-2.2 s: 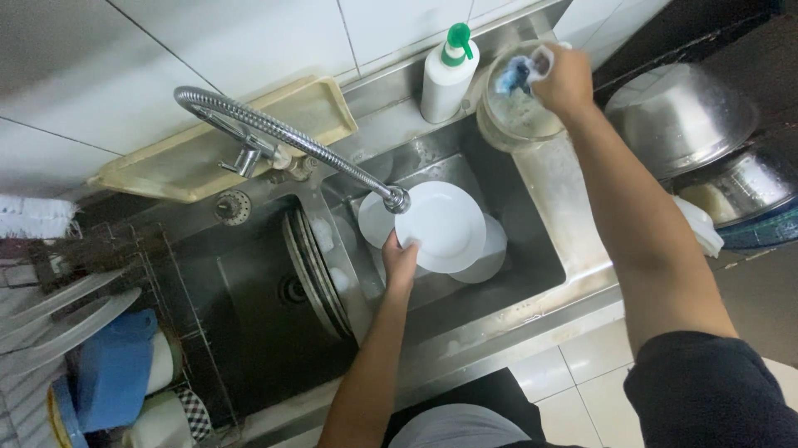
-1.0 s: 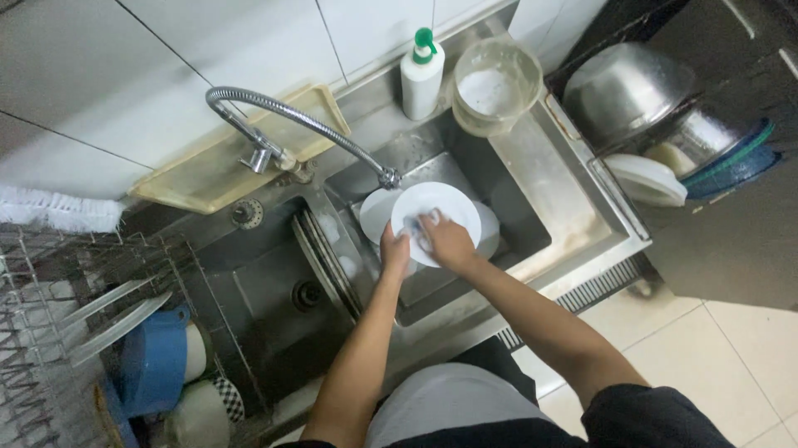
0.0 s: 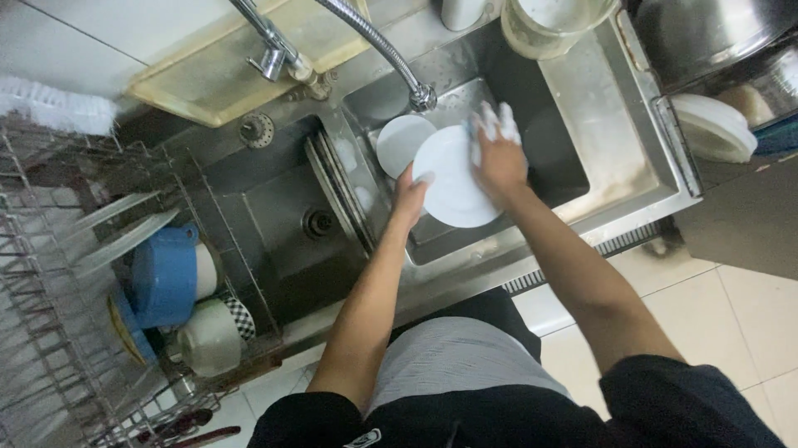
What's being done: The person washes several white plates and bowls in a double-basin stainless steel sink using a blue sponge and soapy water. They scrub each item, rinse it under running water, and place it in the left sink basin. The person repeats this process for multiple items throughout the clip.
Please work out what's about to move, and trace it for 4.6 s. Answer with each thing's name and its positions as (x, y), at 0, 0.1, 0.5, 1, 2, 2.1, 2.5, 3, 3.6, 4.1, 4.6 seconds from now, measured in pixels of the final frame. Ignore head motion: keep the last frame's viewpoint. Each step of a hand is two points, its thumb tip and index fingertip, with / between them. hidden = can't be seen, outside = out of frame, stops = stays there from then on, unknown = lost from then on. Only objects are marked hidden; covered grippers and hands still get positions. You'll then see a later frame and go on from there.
small white plate: (461, 177) (474, 175) (458, 161) (469, 163) (476, 171) (474, 167) (465, 163) (473, 174) (459, 159) (467, 159) (480, 169)
blue sponge: (481, 129) (449, 147) (443, 170) (518, 188) (506, 164) (491, 173) (474, 168) (462, 159) (482, 166) (528, 125) (567, 122)
left hand: (431, 181)/(423, 158) (438, 183)/(430, 155) (423, 179)/(414, 151) (433, 170)/(420, 146) (447, 184)/(446, 166) (450, 177)/(444, 163) (450, 173)/(437, 163) (454, 188)/(449, 169) (444, 172)/(427, 161) (454, 189)/(451, 175) (482, 186)/(479, 178)
right hand: (474, 156)/(473, 118) (448, 177)/(437, 144) (446, 200)/(429, 167) (474, 172)/(499, 151) (513, 172)/(508, 159) (494, 187)/(485, 168) (483, 198)/(464, 167) (467, 186)/(458, 156) (484, 193)/(486, 173) (527, 128)/(526, 110) (572, 127)/(575, 106)

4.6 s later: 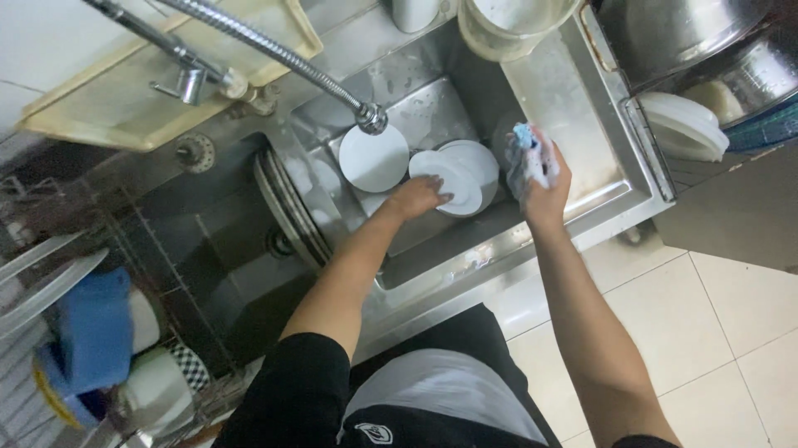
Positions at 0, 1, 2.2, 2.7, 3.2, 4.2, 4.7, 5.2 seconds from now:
white plate: (373, 157) (373, 157) (368, 159) (368, 154) (401, 155) (426, 184) (432, 184) (417, 174)
blue sponge: (525, 144) (515, 147) (480, 137) (479, 135) (468, 152) (452, 160) (417, 156) (483, 175)
left hand: (447, 201)/(445, 191) (437, 209)/(453, 204) (382, 185)/(374, 200) (379, 175)/(371, 179) (388, 168)/(365, 163) (393, 197)/(385, 170) (397, 201)/(391, 171) (388, 189)/(374, 169)
right hand: (530, 149)/(532, 127) (517, 151)/(520, 130) (482, 140)/(482, 125) (482, 140)/(479, 124) (458, 161)/(463, 138) (449, 200)/(447, 174) (422, 197)/(412, 161) (443, 178)/(459, 148)

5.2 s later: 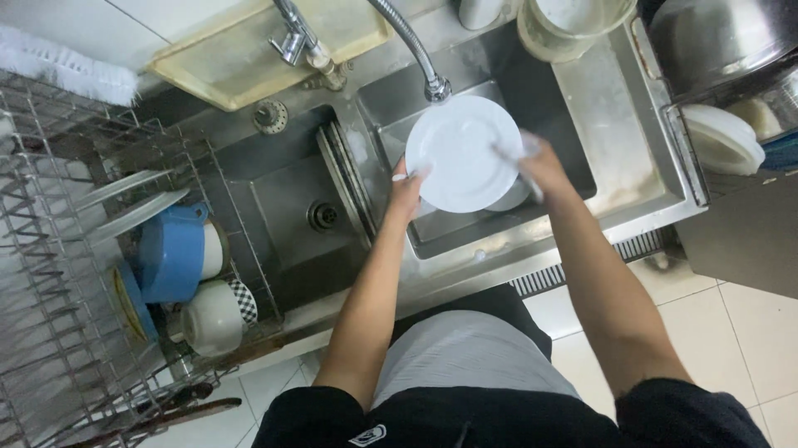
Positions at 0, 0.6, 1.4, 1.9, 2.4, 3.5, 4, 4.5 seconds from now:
white plate: (464, 153) (484, 182) (480, 166) (485, 170) (487, 183) (468, 160) (462, 157) (476, 174)
blue sponge: (524, 159) (515, 176) (465, 185) (478, 157) (497, 130) (463, 176) (468, 182) (459, 149)
left hand: (432, 169)/(420, 152) (444, 146)/(457, 155) (456, 180)/(452, 168) (462, 185)/(453, 170) (472, 194)/(462, 173) (448, 182)/(436, 163) (443, 179)/(432, 166) (457, 193)/(447, 172)
right hand: (487, 158)/(503, 135) (520, 197)/(502, 184) (475, 197)/(461, 185) (475, 167)/(478, 163) (484, 161)/(480, 139) (470, 203)/(458, 190) (469, 210)/(463, 196) (455, 172)/(452, 160)

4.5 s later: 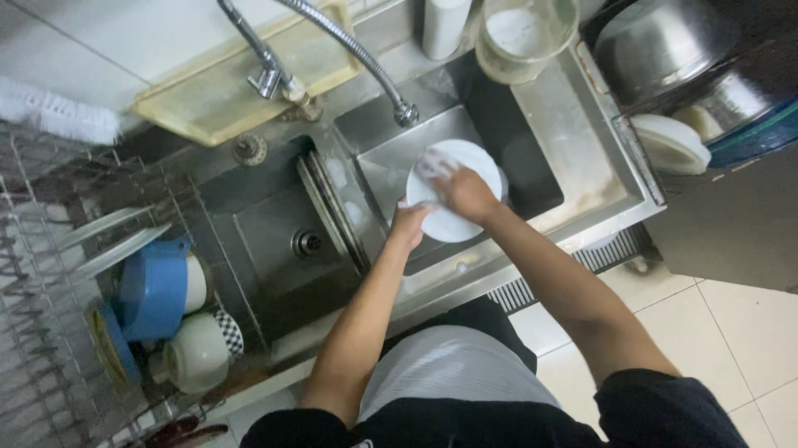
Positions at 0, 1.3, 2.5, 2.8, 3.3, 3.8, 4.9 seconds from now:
white plate: (454, 190) (449, 193) (438, 185) (453, 195) (437, 177) (456, 196) (455, 198)
blue sponge: (434, 168) (458, 157) (463, 183) (461, 151) (490, 197) (492, 212) (452, 156)
left hand: (438, 210)/(426, 191) (440, 205)/(422, 193) (428, 197)/(410, 189) (445, 207)/(422, 192) (419, 201)/(407, 189) (403, 172)/(426, 181) (433, 205)/(426, 190)
right hand: (431, 190)/(428, 179) (451, 177)/(459, 172) (460, 206)/(465, 196) (455, 177)/(454, 150) (465, 181)/(472, 169) (475, 214)/(491, 214) (449, 164)/(444, 152)

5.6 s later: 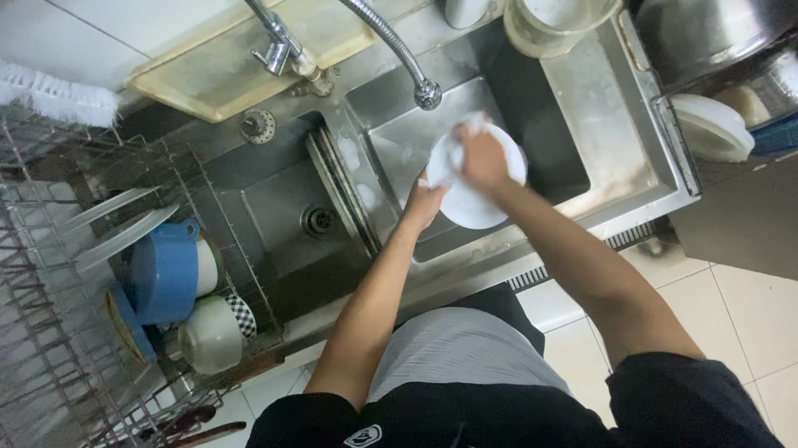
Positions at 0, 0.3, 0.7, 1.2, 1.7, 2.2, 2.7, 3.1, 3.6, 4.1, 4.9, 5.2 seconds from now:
white plate: (475, 175) (460, 165) (462, 175) (451, 166) (445, 163) (448, 159) (468, 150) (461, 141) (460, 143) (453, 145) (441, 146) (434, 150)
blue sponge: (466, 137) (484, 145) (498, 142) (471, 185) outside (554, 0) stops
chrome faucet handle: (272, 59) (272, 59) (272, 59) (272, 59) (272, 59) (272, 59) (272, 59) (292, 60) (284, 64) stops
left hand: (452, 185)/(447, 167) (442, 175)/(427, 161) (443, 184)/(427, 165) (428, 177)/(412, 161) (417, 178)/(413, 164) (424, 169)/(412, 160) (342, 113)/(329, 95) (270, 60)/(268, 36) (440, 142)/(430, 113) (449, 108)/(427, 72) (413, 140)/(400, 146) (399, 143)/(386, 156)
right hand: (459, 159)/(456, 132) (478, 157)/(474, 135) (488, 164)/(503, 131) (467, 200)/(455, 188) outside (501, 147)/(489, 143) (489, 146)/(500, 137) (489, 142)/(487, 134) (476, 144)/(485, 141) (471, 142)/(481, 134) (429, 158)/(435, 126) (411, 145)/(413, 123)

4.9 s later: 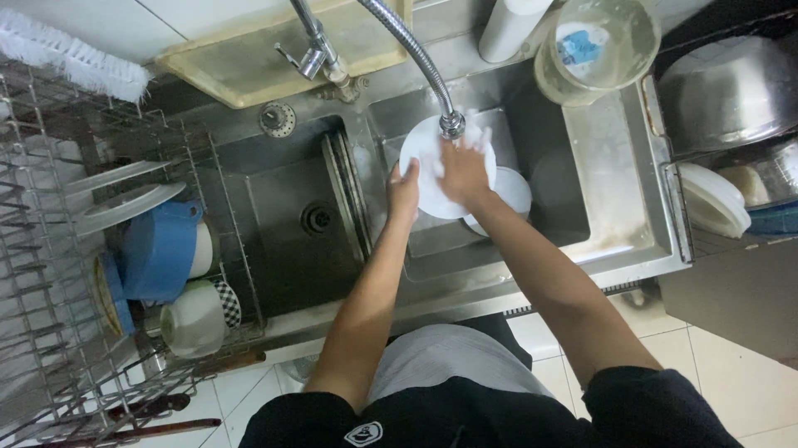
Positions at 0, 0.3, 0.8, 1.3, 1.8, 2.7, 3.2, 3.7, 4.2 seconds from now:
white plate: (446, 167) (439, 169) (447, 167) (457, 171) (455, 164) (472, 162) (464, 159) (459, 165) (439, 168)
left hand: (420, 157)/(406, 159) (406, 157)/(391, 166) (418, 152)/(413, 159) (288, 59)/(267, 43) (290, 73)/(275, 60) (496, 125)/(487, 92) (428, 142)/(423, 149) (423, 150)/(412, 157) (403, 154)/(395, 162)
right hand: (433, 176)/(444, 146) (417, 161)/(423, 139) (472, 164)/(482, 158) (486, 173)/(488, 162) (485, 172)/(493, 157) (490, 162)/(498, 157) (490, 158)/(499, 152) (467, 140)/(485, 107) (428, 148)/(420, 142)

